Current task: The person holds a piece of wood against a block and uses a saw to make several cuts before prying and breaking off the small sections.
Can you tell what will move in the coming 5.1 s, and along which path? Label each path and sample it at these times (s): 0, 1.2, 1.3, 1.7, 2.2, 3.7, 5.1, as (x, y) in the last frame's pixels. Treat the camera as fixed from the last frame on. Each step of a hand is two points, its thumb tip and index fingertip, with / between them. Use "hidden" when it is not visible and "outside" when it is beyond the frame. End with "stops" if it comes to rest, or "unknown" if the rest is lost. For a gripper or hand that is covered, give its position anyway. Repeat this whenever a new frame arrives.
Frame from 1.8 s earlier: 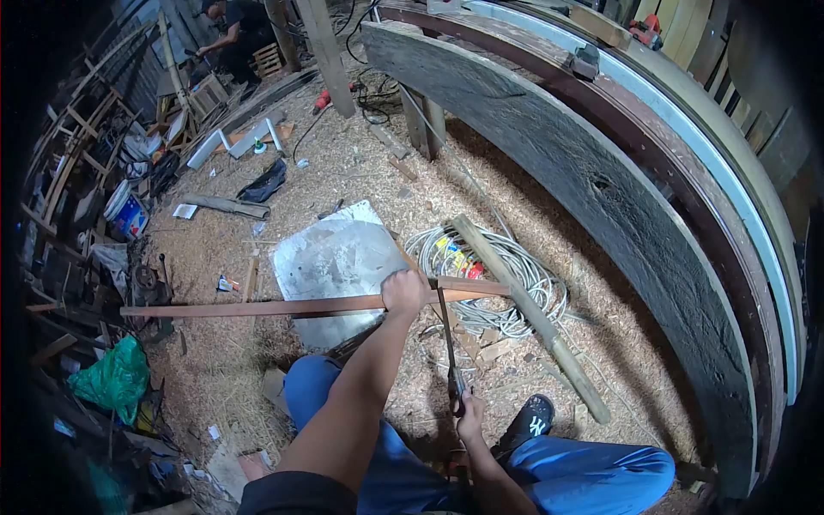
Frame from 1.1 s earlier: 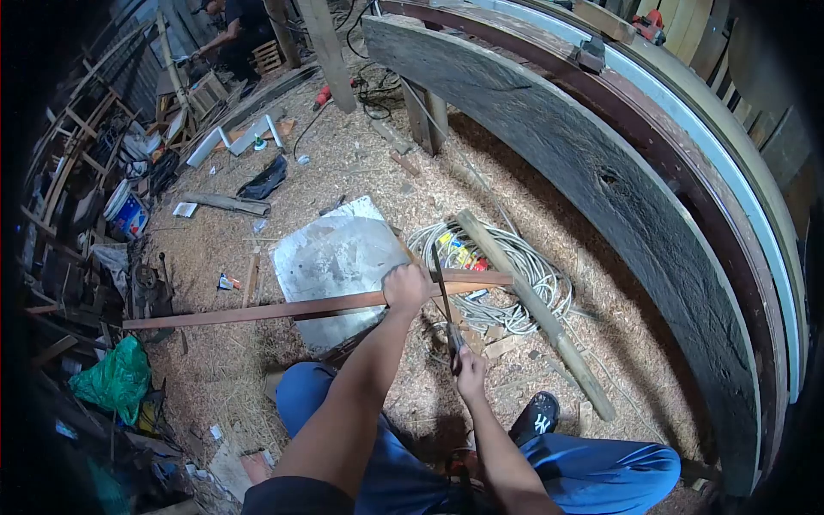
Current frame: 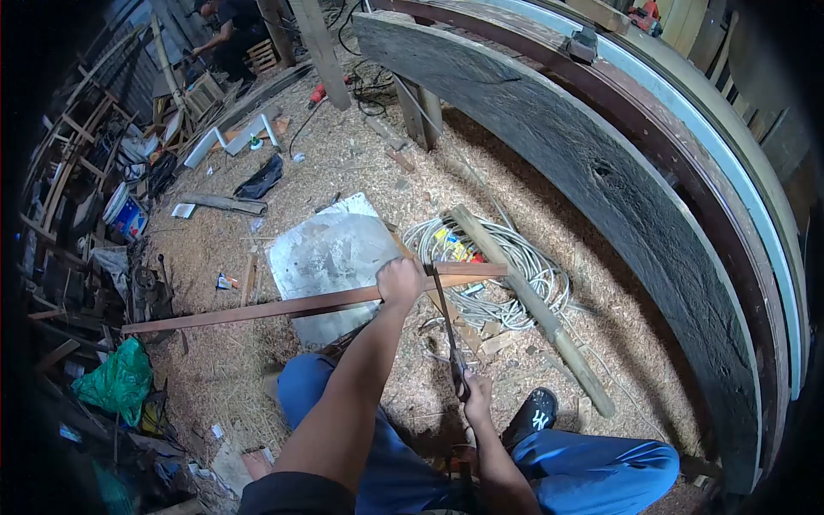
hand saw: (453, 345) (451, 305) (453, 309) (448, 318) (447, 291) (446, 319) (444, 308)
right hand: (470, 366)/(461, 391) (485, 306)/(474, 335) (478, 315)/(470, 341) (458, 344)/(460, 355) (466, 304)/(466, 322) (457, 339)/(461, 359) (453, 323)/(454, 336)

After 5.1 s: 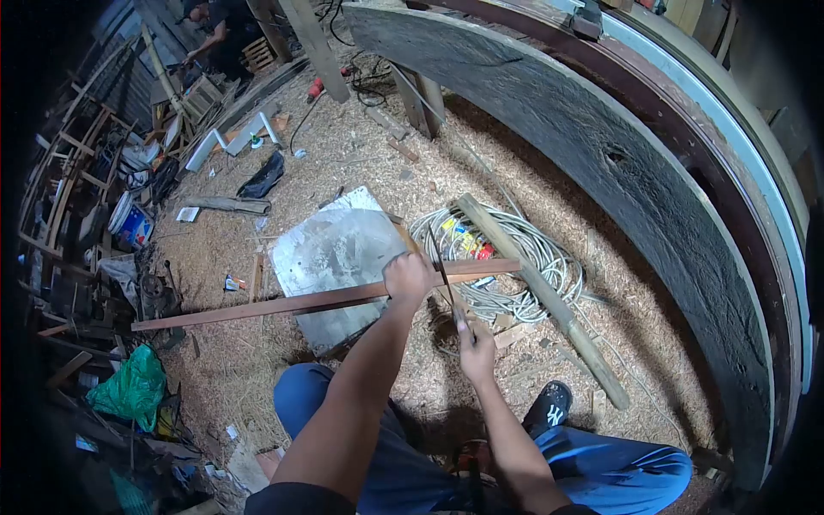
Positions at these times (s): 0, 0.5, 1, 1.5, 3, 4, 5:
hand saw: (453, 304) (455, 295) (453, 284) (476, 335) (483, 343) (459, 324) (458, 326)
right hand: (462, 320)/(464, 332) (475, 308)/(474, 328) (468, 319)/(464, 329) (493, 372)/(488, 383) (502, 375)/(499, 385) (476, 352)/(473, 366) (474, 356)/(474, 372)

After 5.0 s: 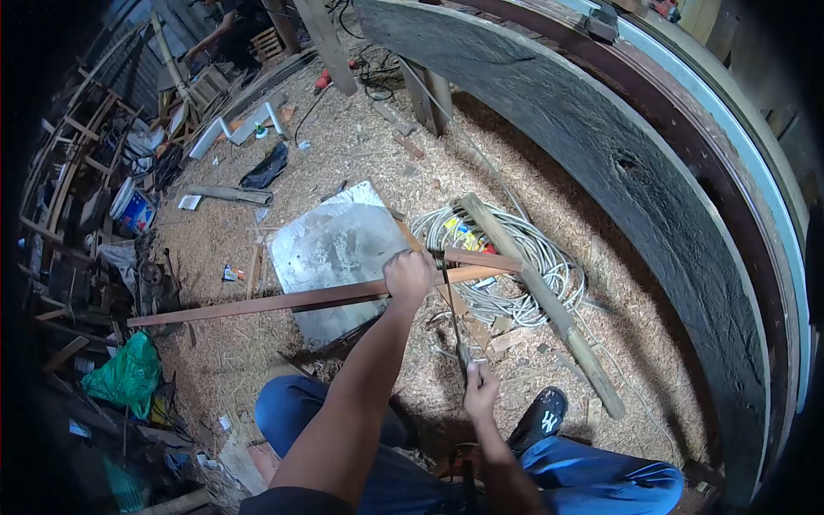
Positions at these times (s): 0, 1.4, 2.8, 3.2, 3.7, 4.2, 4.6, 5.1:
hand saw: (456, 328) (447, 281) (453, 307) (452, 301) (454, 312) (456, 326) (454, 318) (456, 326)
right hand: (471, 359)/(470, 376) (462, 315)/(462, 329) (462, 335)/(463, 322) (462, 329)/(463, 318) (464, 339)/(464, 327) (469, 349)/(469, 335) (464, 341)/(466, 329) (468, 355)/(469, 342)

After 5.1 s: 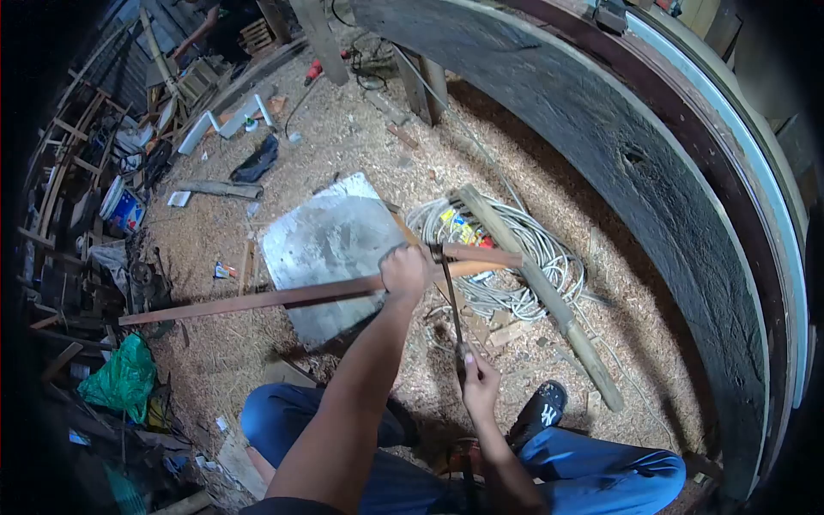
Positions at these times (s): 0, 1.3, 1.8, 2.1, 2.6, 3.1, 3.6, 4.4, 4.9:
hand saw: (456, 322) (455, 321) (454, 303) (454, 305) (456, 316) (453, 313) (453, 300) (458, 323) (456, 320)
right hand: (469, 352)/(469, 338) (465, 342)/(467, 328) (466, 336)/(481, 320) (466, 340)/(479, 324) (466, 339)/(479, 325) (464, 348)/(472, 340) (464, 329)/(470, 326) (468, 347)/(467, 343) (466, 347)/(466, 344)

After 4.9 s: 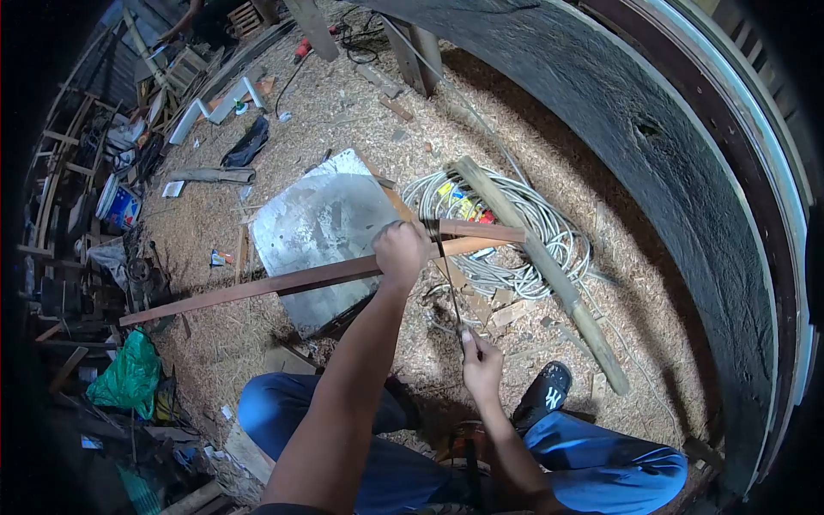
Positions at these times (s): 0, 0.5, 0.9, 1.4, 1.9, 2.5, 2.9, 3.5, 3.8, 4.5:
hand saw: (455, 301) (450, 277) (452, 295) (449, 275) (441, 249) (449, 276) (448, 272) (455, 311) (447, 266) (450, 279)
right hand: (465, 331)/(466, 327) (466, 306)/(467, 300) (464, 329)/(466, 324) (462, 304)/(465, 298) (455, 277)/(457, 274) (461, 306)/(463, 303) (459, 302)/(461, 297) (463, 336)/(465, 327) (459, 297)/(459, 292) (464, 310)/(462, 304)

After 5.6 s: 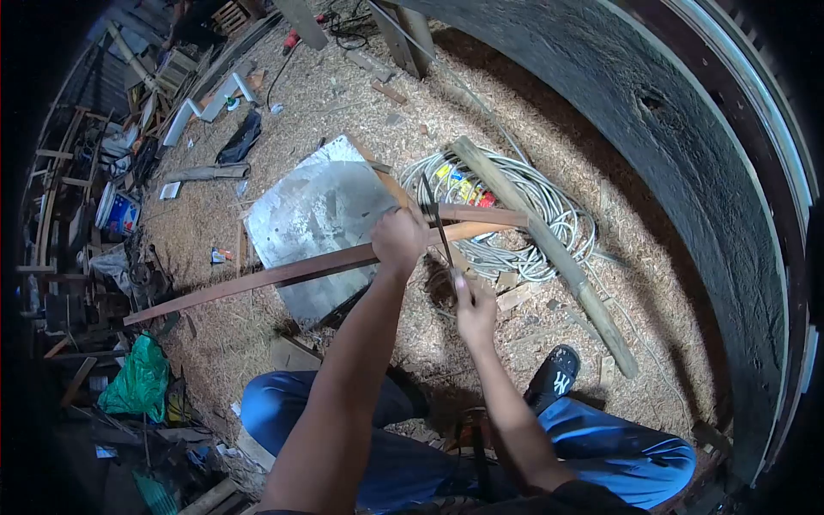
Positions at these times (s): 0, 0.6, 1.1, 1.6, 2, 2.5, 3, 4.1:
hand saw: (445, 247) (460, 298) (455, 287) (454, 271) (457, 291) (452, 273) (452, 262) (457, 285)
right hand: (459, 279)/(461, 272) (473, 326)/(471, 319) (468, 318)/(468, 309) (468, 303)/(470, 295) (470, 322)/(470, 315) (463, 303)/(466, 295) (469, 294)/(467, 291) (470, 317)/(473, 304)

